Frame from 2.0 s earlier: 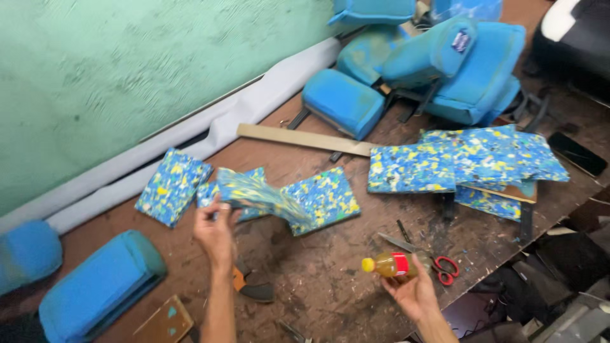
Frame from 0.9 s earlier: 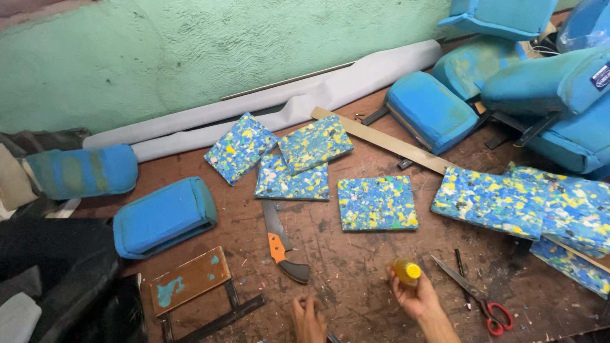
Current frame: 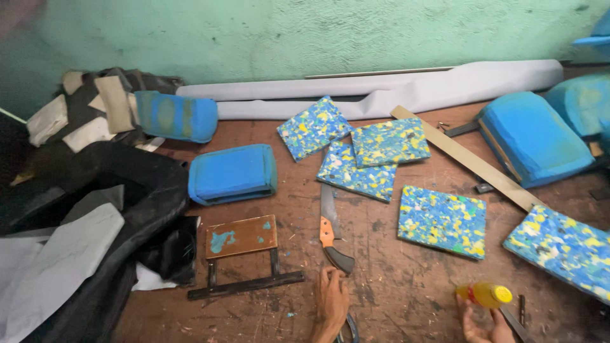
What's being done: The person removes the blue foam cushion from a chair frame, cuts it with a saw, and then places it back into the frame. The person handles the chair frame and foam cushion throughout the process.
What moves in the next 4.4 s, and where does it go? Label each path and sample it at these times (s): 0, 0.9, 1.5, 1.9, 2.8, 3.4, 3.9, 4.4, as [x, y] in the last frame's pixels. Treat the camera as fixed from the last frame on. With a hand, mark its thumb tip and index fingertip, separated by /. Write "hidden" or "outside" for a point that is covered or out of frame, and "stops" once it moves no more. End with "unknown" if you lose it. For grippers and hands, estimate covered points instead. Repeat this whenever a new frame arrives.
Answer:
plastic bottle with red label: [483, 294] hidden hidden hidden [421, 300] stops
hollow blue foam cover, stained: [175, 117] [175, 117] [175, 118] [212, 118] [313, 236] [213, 129] [199, 103] [199, 103]
left hand: [344, 286]/[342, 277] [247, 176]/[243, 170] [191, 108]/[187, 95] [185, 158]/[174, 154] [242, 308]/[233, 278] [181, 174]/[193, 166] [299, 292]/[303, 281] [350, 282]/[347, 279]

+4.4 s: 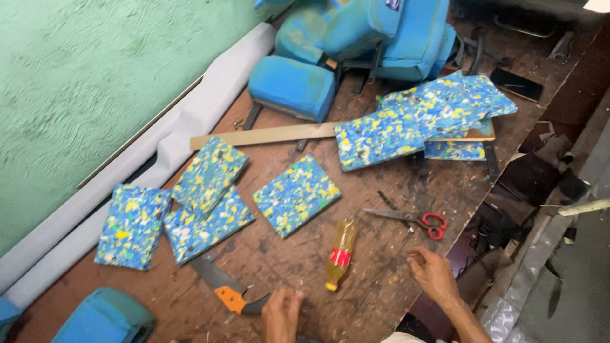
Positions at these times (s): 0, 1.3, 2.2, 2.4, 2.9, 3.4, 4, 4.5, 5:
speckled foam pad: [296, 195] [296, 195] [296, 195] [296, 195] [296, 195] [296, 195] [258, 164] [188, 138] [188, 138]
plastic bottle with red label: [340, 254] [340, 254] [340, 254] [340, 254] [340, 254] [340, 254] [340, 254] [346, 232] [282, 341]
long flat tan strip: [265, 135] [234, 101] outside outside outside stops
blue foam cushion on metal frame: [292, 88] [292, 88] [292, 88] [292, 88] [292, 88] [296, 85] [344, 50] [349, 150] [297, 214]
left hand: [297, 293]/[293, 293] [179, 65]/[179, 65] [395, 199]/[392, 184] [383, 208]/[378, 196] [367, 216]/[357, 205] [313, 222]/[284, 232] [250, 179]/[230, 188] [352, 243]/[325, 235] outside
right hand: [408, 260]/[409, 251] [447, 120]/[459, 91] [542, 18]/outside outside [319, 97]/[332, 99] [307, 85]/[313, 95] [376, 57]/[372, 50] [387, 135]/[380, 138] [325, 192]/[318, 197]

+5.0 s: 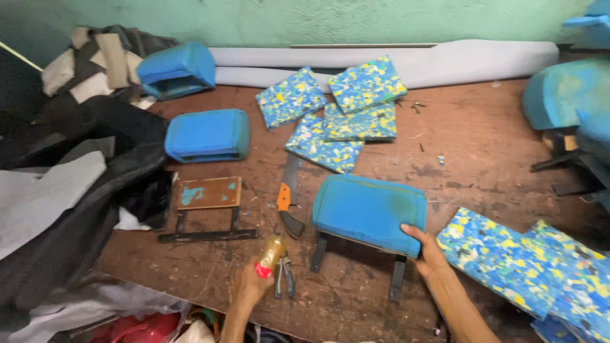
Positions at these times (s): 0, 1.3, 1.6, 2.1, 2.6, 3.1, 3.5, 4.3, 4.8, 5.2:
plastic bottle with red label: [270, 258] [257, 207] stops
blue foam cushion on metal frame: [369, 213] [358, 224] [367, 222] [369, 221] stops
red-handled scissors: hidden [451, 336] [459, 338] [461, 324] [458, 323] [469, 328] stops
hand saw with orange and black handle: [286, 195] [286, 195] [286, 195] [286, 195] [290, 194] [270, 219] [397, 239] [423, 235] [424, 244] [426, 270]
left hand: [271, 277]/[259, 260] [339, 235]/[361, 216] [344, 230]/[365, 218] [357, 225]/[371, 209] [301, 207]/[278, 194] [271, 237]/[261, 233] [411, 281]/[389, 255] [403, 219]/[399, 194] stops
right hand: [404, 227]/[397, 223] outside outside outside outside/[482, 339] outside/[443, 327] [377, 313]/[421, 271] [420, 273]/[430, 258] [423, 281]/[433, 266] [425, 311]/[438, 295]

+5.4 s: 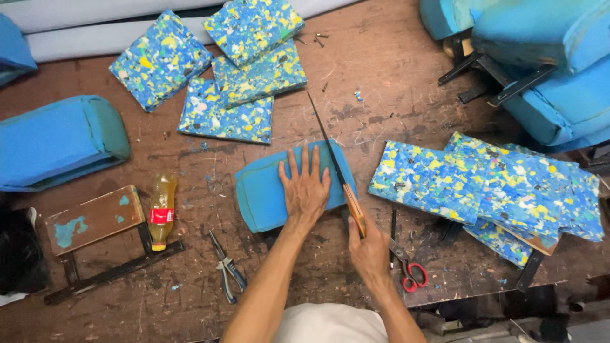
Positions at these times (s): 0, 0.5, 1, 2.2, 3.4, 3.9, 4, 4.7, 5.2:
blue foam cushion on metal frame: [295, 186] [297, 185] [297, 184] [300, 183] [302, 180] [302, 178] [303, 177] [300, 170] [298, 173]
hand saw with orange and black handle: [345, 185] [355, 203] [365, 219] [368, 226] [385, 255] [388, 256] [379, 231] [377, 221] [354, 181]
left hand: [328, 171]/[315, 147] [329, 172]/[317, 148] [331, 170]/[318, 147] [332, 169]/[319, 143] [334, 168]/[321, 143] [335, 209]/[322, 150] [327, 206]/[323, 150] [325, 196]/[320, 139] [317, 198]/[317, 145]
right hand: [354, 221]/[361, 204] [363, 242]/[370, 224] [374, 258]/[381, 239] [375, 267]/[383, 247] [392, 284]/[396, 263] [396, 288]/[403, 269] [387, 264]/[393, 244] [386, 256]/[392, 238] [359, 211]/[364, 196]

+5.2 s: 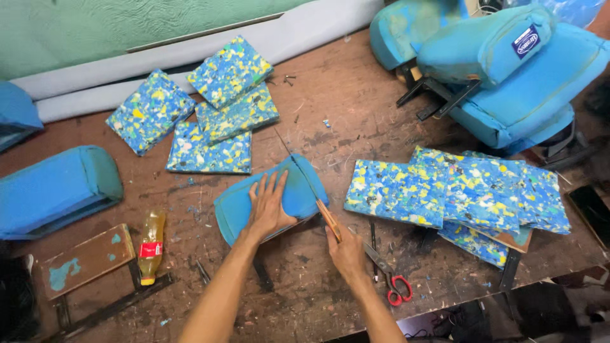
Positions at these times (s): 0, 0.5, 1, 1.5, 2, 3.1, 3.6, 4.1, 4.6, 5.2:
blue foam cushion on metal frame: [271, 200] [272, 204] [274, 201] [278, 200] [294, 201] [289, 205] [290, 204] [291, 209] [296, 210] [303, 209]
hand saw with orange and black handle: [318, 201] [360, 275] [345, 251] [376, 289] [277, 238] [268, 244] [276, 258] [255, 249] [291, 284] [294, 290]
left hand: [291, 222]/[285, 173] [295, 227]/[289, 175] [297, 223]/[288, 172] [228, 204]/[208, 191] [247, 219]/[242, 218] [244, 221]/[244, 224] [240, 214]/[240, 218] [241, 215]/[240, 223] [301, 222]/[303, 185] [307, 221]/[310, 186]
right hand: [330, 230]/[333, 216] [371, 300]/[374, 281] [355, 280]/[360, 264] [358, 280]/[362, 263] [293, 273]/[298, 258] [283, 286]/[286, 266] [289, 301]/[295, 279] [266, 284]/[266, 261] [297, 329]/[306, 306] [296, 324]/[304, 303]

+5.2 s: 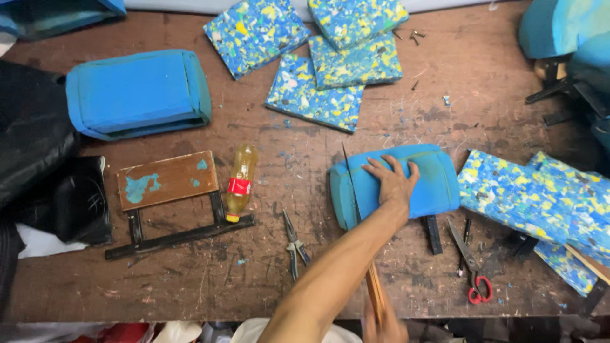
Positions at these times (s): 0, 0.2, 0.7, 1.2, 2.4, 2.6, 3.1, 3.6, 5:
hand saw with orange and black handle: [370, 262] [369, 260] [371, 281] [355, 228] [363, 244] [358, 221] [371, 271] [359, 234] [364, 257]
left hand: [395, 198]/[408, 163] [396, 188]/[409, 162] [390, 218]/[410, 162] [395, 204]/[406, 149] [344, 214]/[340, 222] [343, 205]/[338, 216] [348, 210]/[338, 216] [338, 189]/[339, 195] [334, 193]/[332, 199]
right hand: [368, 294]/[379, 276] [369, 295]/[379, 281] [372, 318]/[383, 301] [356, 268]/[367, 250] [362, 281]/[374, 266] [358, 261]/[368, 243] [372, 306]/[384, 289] [360, 270]/[373, 250] [365, 301]/[376, 284]

